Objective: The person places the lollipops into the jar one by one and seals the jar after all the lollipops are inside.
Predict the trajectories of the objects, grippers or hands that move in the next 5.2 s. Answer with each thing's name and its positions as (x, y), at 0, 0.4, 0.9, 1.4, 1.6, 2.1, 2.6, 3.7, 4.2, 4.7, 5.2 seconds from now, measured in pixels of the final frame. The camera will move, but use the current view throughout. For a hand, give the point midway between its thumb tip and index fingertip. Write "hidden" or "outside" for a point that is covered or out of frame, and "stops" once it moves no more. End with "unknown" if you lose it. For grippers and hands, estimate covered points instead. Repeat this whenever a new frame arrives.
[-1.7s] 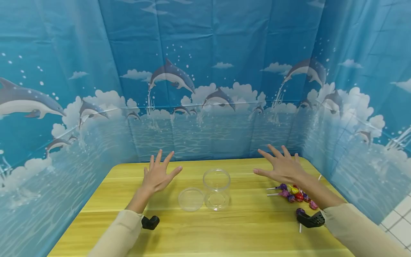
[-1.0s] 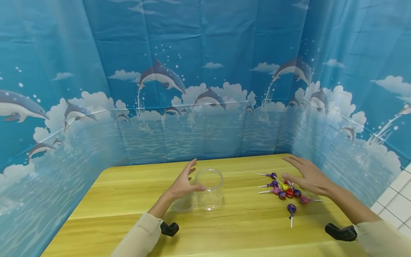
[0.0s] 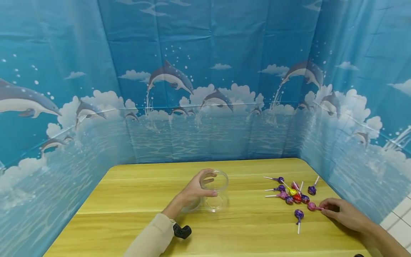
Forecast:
pink lollipop: (312, 206) (311, 204) (300, 188) (279, 175) (271, 172) (256, 168) (238, 168) (207, 182) (205, 188) (211, 201) (211, 201)
right hand: (326, 208) (325, 205) (313, 190) (293, 175) (284, 171) (269, 168) (251, 166) (217, 179) (213, 186) (212, 185) (218, 176)

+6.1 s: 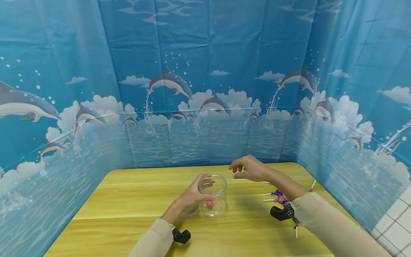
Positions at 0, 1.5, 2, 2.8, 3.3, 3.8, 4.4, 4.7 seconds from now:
purple lollipop: (296, 218) (296, 218) (296, 218) (292, 212) (289, 213) (281, 203) (255, 182) (237, 176)
right hand: (237, 173) (285, 194) (299, 212) (303, 222) (303, 218) (295, 208) (268, 183) (250, 175)

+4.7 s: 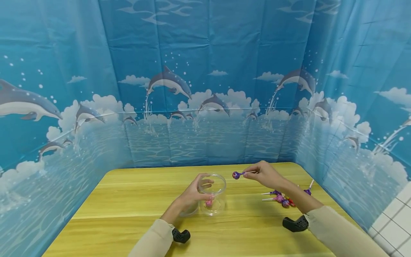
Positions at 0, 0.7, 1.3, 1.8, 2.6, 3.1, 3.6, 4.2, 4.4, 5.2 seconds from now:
purple lollipop: (236, 175) (211, 178) (203, 193) (203, 194) hidden hidden hidden hidden hidden hidden
right hand: (249, 174) (222, 177) (211, 190) (210, 189) (226, 172) (254, 165) (278, 163) (305, 170) (309, 173) (315, 181)

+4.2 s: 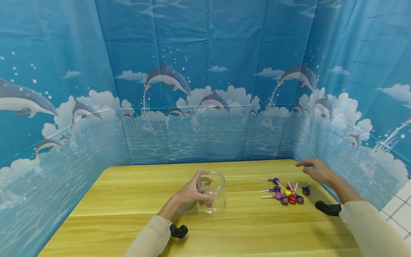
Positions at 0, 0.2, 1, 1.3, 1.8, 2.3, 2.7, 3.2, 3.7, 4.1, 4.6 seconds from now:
purple lollipop: (306, 191) (306, 191) (306, 191) (305, 190) (301, 183) (297, 176) (288, 171) (277, 167) (268, 167) (261, 167) (248, 166)
right hand: (305, 168) (309, 171) (314, 178) (316, 179) (313, 175) (306, 167) (300, 162) (290, 159) (280, 158) (274, 158) (260, 157)

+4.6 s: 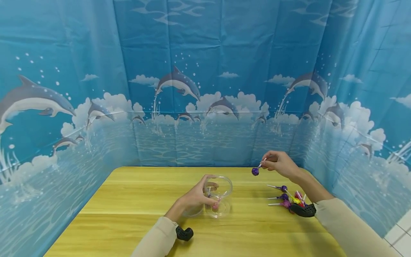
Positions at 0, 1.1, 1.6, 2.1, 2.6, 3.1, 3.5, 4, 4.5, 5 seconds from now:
purple lollipop: (256, 171) (220, 178) (211, 190) (216, 199) stops
right hand: (268, 162) (232, 169) (219, 182) (218, 179) (225, 175) (238, 173) (254, 171) (272, 173) (290, 179) (308, 188)

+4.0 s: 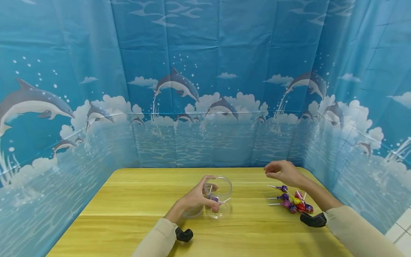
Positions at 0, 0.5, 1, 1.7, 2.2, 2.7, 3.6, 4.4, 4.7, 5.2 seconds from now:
red lollipop: (301, 207) (301, 207) (301, 207) (302, 207) (295, 196) (281, 189) (251, 181) (236, 176) (228, 176) (217, 181)
right hand: (271, 172) (289, 179) (307, 188) (314, 193) (308, 183) (295, 177) (265, 169) (249, 164) (242, 164) (230, 168)

